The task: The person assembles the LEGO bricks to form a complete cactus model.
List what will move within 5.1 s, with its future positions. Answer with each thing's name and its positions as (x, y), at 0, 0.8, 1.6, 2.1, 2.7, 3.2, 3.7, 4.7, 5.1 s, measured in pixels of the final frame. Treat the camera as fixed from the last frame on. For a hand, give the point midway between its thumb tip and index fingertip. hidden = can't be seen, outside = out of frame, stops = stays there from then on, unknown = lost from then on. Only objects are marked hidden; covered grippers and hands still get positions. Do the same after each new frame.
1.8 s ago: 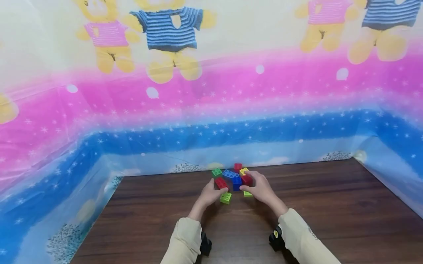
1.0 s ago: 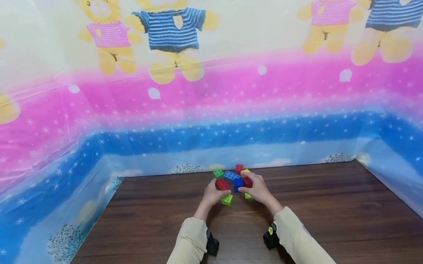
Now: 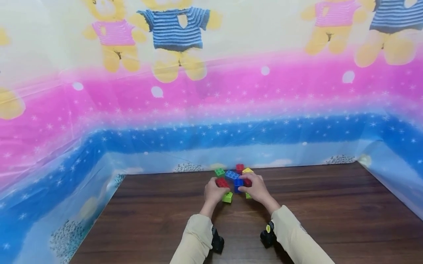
long red brick: (223, 183) (220, 182) (218, 180) (222, 180) (225, 183) (227, 185) (229, 186) (230, 189) (232, 190)
dark blue square brick: (239, 185) (238, 185) (239, 185) (241, 184) (243, 186) (240, 196) (240, 204) (240, 208) (240, 208)
left hand: (219, 180) (216, 179) (215, 177) (218, 177) (221, 179) (223, 181) (225, 181) (226, 184) (228, 185)
right hand: (234, 180) (233, 179) (235, 179) (237, 180) (238, 182) (235, 189) (235, 197) (236, 203) (237, 202)

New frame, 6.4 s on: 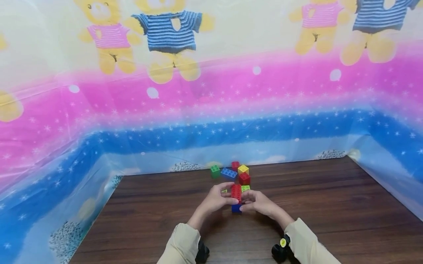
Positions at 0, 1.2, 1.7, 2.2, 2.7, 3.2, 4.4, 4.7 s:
right hand: (234, 198) (234, 198) (234, 199) (237, 188) (235, 187) (237, 189) (234, 192) (234, 192)

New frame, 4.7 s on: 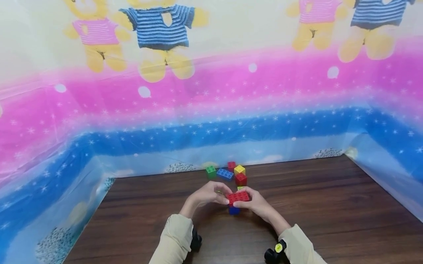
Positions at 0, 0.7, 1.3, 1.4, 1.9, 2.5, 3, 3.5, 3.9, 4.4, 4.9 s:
lime green square brick: (220, 196) (220, 196) (220, 196) (219, 196) (219, 195) (219, 195) (219, 195) (219, 195) (218, 187) (226, 189) (232, 190)
left hand: (226, 194) (223, 186) (214, 188) (214, 189) (215, 192) (216, 193) (216, 193) (216, 193) (215, 186) (223, 184) (229, 186)

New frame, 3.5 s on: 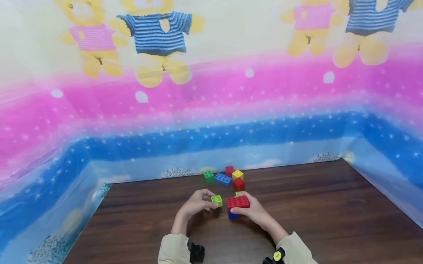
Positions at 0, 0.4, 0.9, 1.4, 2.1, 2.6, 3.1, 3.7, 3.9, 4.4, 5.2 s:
lime green square brick: (217, 200) (216, 192) (223, 194) (229, 195) (231, 197) stops
left hand: (214, 197) (213, 191) (221, 189) (227, 191) (228, 194) stops

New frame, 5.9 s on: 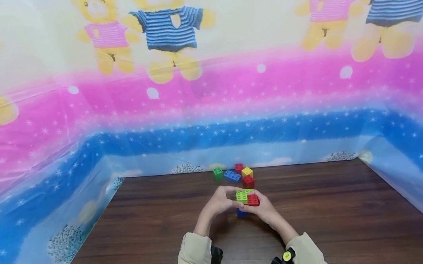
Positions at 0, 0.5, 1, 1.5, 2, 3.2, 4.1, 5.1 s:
left hand: (239, 194) (239, 195) (225, 185) (228, 170) (228, 169) (227, 173) (226, 176) (223, 175)

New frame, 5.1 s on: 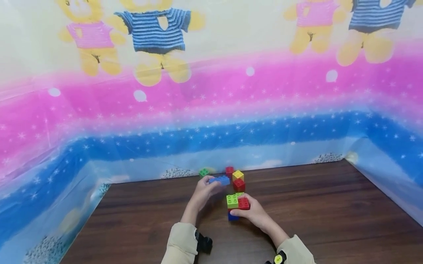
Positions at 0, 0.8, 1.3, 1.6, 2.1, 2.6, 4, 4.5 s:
long light blue brick: (219, 181) (224, 188) (222, 191) (224, 191) (226, 192) stops
left hand: (214, 178) (222, 183) (222, 187) (224, 187) (227, 188) stops

